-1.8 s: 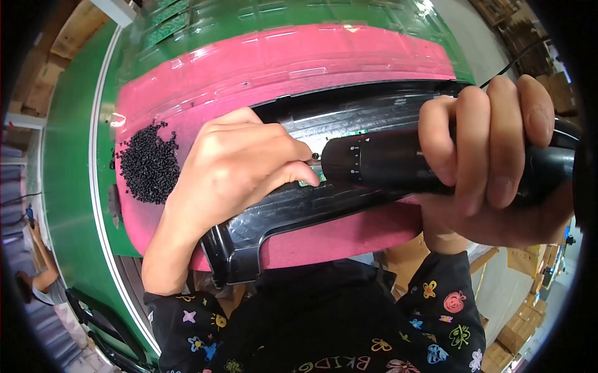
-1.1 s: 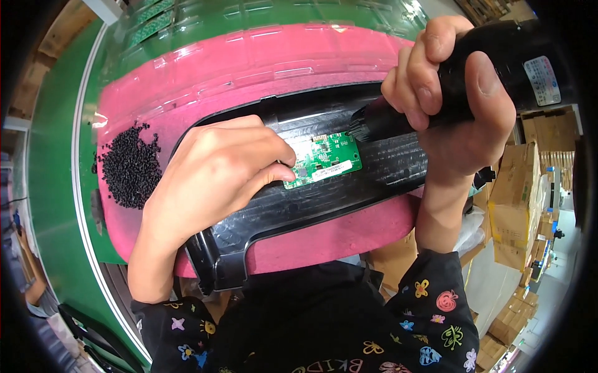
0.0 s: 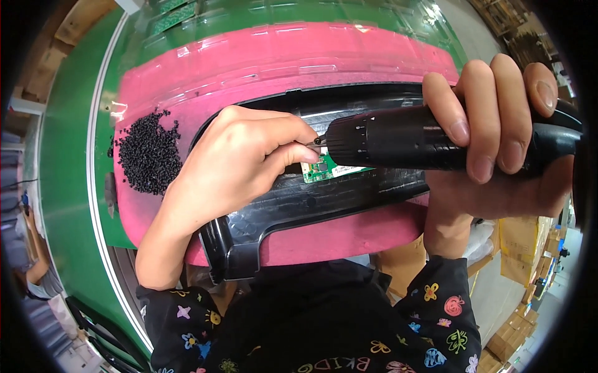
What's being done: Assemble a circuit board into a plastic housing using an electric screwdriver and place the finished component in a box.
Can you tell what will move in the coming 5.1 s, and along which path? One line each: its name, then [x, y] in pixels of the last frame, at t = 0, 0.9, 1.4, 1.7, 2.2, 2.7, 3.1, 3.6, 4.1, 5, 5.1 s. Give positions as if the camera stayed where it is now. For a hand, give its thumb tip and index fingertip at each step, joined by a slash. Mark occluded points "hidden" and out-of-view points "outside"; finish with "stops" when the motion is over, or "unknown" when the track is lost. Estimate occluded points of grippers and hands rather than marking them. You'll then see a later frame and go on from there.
black electric screwdriver: [439, 138] [435, 137] [438, 119] [417, 107] [401, 72] [442, 135] [421, 139] [388, 152] [450, 152] [489, 139] [480, 136]
left hand: [313, 161]/[304, 146] [308, 143]/[310, 128] [279, 88]/[265, 99] [282, 109]/[283, 100] [290, 140]/[289, 129] [314, 157]/[308, 146] [299, 120]/[282, 124] [299, 135]/[294, 118] [321, 166]/[310, 151] [235, 85]/[211, 46] [238, 83]/[217, 43]
right hand: [568, 204]/[547, 99] [542, 199]/[518, 104] [523, 169]/[446, 75] [486, 132]/[410, 40] [378, 48]/[347, 30] [544, 107]/[518, 71] [445, 171]/[394, 78] [390, 180]/[376, 96] [565, 163]/[541, 110] [571, 210]/[523, 109] [565, 227]/[506, 113]

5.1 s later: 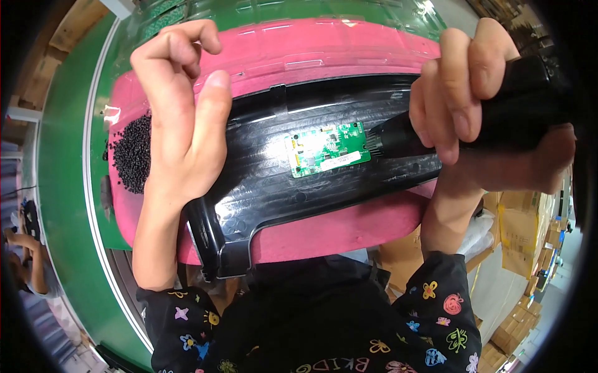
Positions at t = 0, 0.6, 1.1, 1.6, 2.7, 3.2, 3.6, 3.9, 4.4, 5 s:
black electric screwdriver: [467, 117] [443, 70] [457, 68] stops
black plastic housing: [329, 154] [331, 155] [359, 159] hidden hidden hidden hidden [68, 286] stops
green circuit board: [328, 149] [327, 153] [313, 164] hidden hidden hidden hidden [72, 291] stops
black plastic housing: hidden hidden hidden [493, 242] [455, 225] [505, 261] [482, 187] [421, 176] [391, 177] [371, 175]
left hand: [219, 80]/[196, 42] [253, 103]/[252, 90] [251, 133]/[233, 123] [65, 171]/[47, 167] [342, 241]/[349, 214] [399, 248]/[430, 212] [289, 239]/[282, 231] [243, 276]/[201, 199] [294, 147]/[284, 126] [283, 142]/[273, 124]
right hand: [568, 211]/[491, 88] [494, 23]/[467, 13] [477, 31]/[544, 53] [488, 186]/[507, 190] [474, 212]/[467, 213] [493, 279]/[509, 242] [416, 231]/[437, 220] [389, 240]/[376, 215] outside outside

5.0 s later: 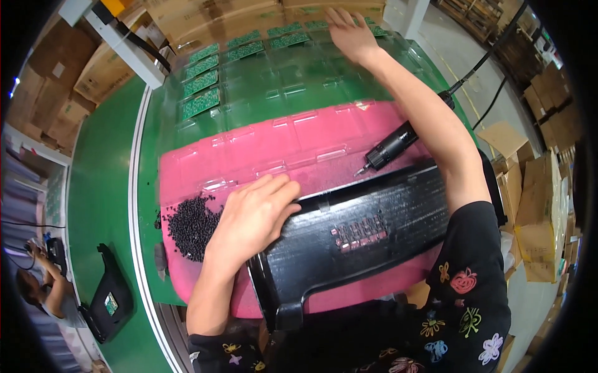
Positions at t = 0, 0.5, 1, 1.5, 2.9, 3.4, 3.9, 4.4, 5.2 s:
black plastic housing: [364, 228] [339, 229] stops
green circuit board: [360, 26] [294, 147] [338, 214] [344, 217] [348, 250] [348, 260] [342, 232] [342, 236] [329, 229]
left hand: [299, 209]/[292, 197] [291, 190]/[291, 142] [315, 226]/[328, 184] [314, 234]/[320, 180] [311, 232]/[329, 224] [308, 281]/[327, 240] [302, 253]/[317, 218] [303, 257]/[317, 224] [231, 190]/[225, 178]
right hand: [351, 30]/[335, 11] [373, 214]/[331, 167] [373, 216]/[375, 177] [385, 215]/[388, 190] [378, 233]/[357, 251] [379, 277]/[362, 232] [374, 240]/[370, 208] [377, 245]/[372, 212] [435, 151]/[452, 114]

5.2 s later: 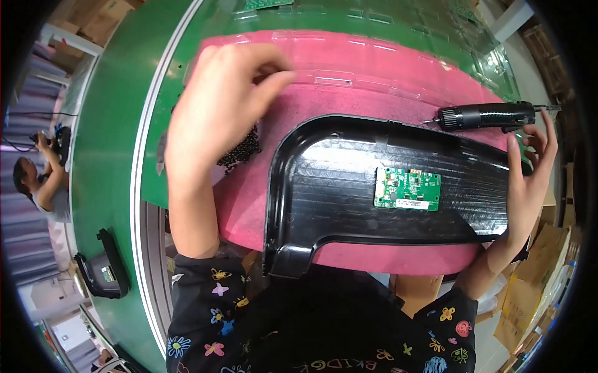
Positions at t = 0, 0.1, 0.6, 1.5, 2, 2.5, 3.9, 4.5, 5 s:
black electric screwdriver: [486, 116] [486, 116] [487, 83] [500, 130] [496, 148] [512, 163] [499, 152] [488, 140] [487, 139]
pinch of small black screws: hidden hidden [267, 98] [380, 143] [390, 141] hidden hidden [383, 146] [383, 142]
left hand: [291, 91]/[287, 75] [260, 101]/[258, 86] [255, 97]/[260, 88] [375, 132]/[383, 126] [373, 151]/[377, 136] [373, 153]/[374, 135] [368, 175]/[368, 164] [370, 153]/[372, 142] [365, 141]/[374, 130]
right hand: [511, 140]/[531, 112] [520, 128]/[536, 106] [491, 72]/[519, 63] [562, 152]/[538, 88] [564, 199]/[559, 134] [572, 226]/[564, 138] [572, 178]/[546, 126] [557, 182]/[543, 109] [535, 157]/[526, 99]

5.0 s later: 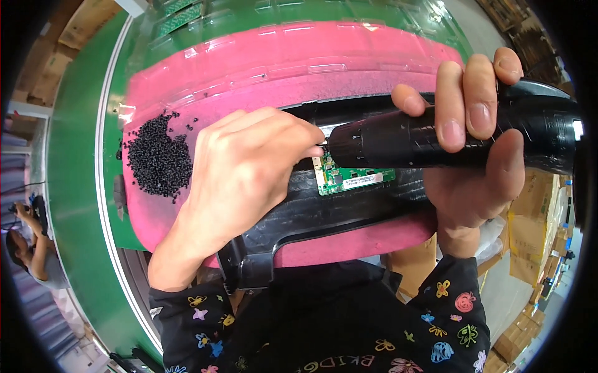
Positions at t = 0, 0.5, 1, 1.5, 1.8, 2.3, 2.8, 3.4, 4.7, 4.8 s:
black electric screwdriver: [448, 135] [437, 127] [403, 122] [407, 95] [442, 138] [455, 157] [451, 171] [441, 174] [415, 151] [404, 161]
pinch of small black screws: [323, 145] hidden hidden hidden [333, 150] [339, 163] [329, 183] [328, 184] hidden hidden
left hand: [302, 148]/[308, 135] [299, 119]/[288, 117] [298, 150]/[294, 140] [302, 153]/[296, 140] [316, 159]/[310, 146] [328, 175]/[325, 163] [320, 185]/[315, 174] [307, 189]/[309, 175] [312, 169]/[311, 156] [313, 168]/[309, 156]
right hand: [522, 157]/[498, 62] [449, 141]/[443, 40] [415, 207]/[395, 13] [369, 173]/[358, 11] [544, 207]/[508, 33] [549, 251]/[544, 95] [522, 271]/[528, 101] [512, 292]/[525, 84] [438, 246]/[373, 61] [439, 275]/[370, 97]

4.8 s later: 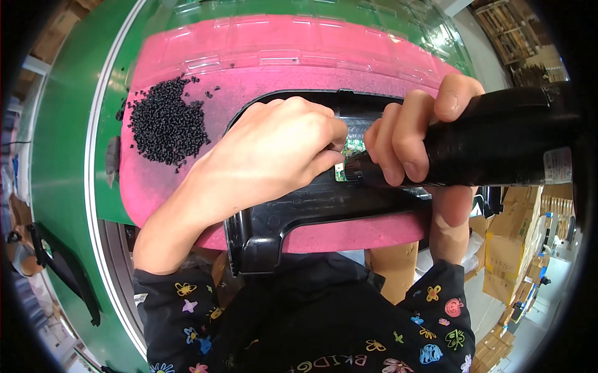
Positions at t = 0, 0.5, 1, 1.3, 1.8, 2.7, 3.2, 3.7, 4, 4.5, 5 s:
black electric screwdriver: [462, 145] [469, 145] [471, 150] [476, 155] [486, 163] [507, 165] [502, 151] [503, 129] [479, 93] [458, 93] [458, 93]
black plastic housing: [360, 177] [360, 177] [360, 177] [360, 177] [360, 177] [360, 177] [360, 177] [360, 177] [378, 168] [371, 165] [397, 169]
left hand: [338, 155]/[334, 144] [334, 160]/[335, 147] [341, 140]/[331, 132] [331, 151]/[327, 141] [358, 160]/[355, 152] [365, 191]/[371, 108] [304, 74]/[294, 46] [304, 85]/[310, 68] [306, 107]/[313, 83] [304, 114]/[311, 89] [303, 122]/[306, 105]
right hand: [474, 244]/[451, 92] [472, 251]/[447, 93] [454, 257]/[435, 135] [452, 270]/[419, 150] [547, 247]/[562, 118] [562, 230]/[548, 142] [554, 214]/[509, 145] [561, 170]/[504, 113] [508, 82]/[494, 73] [516, 298]/[556, 261] unknown

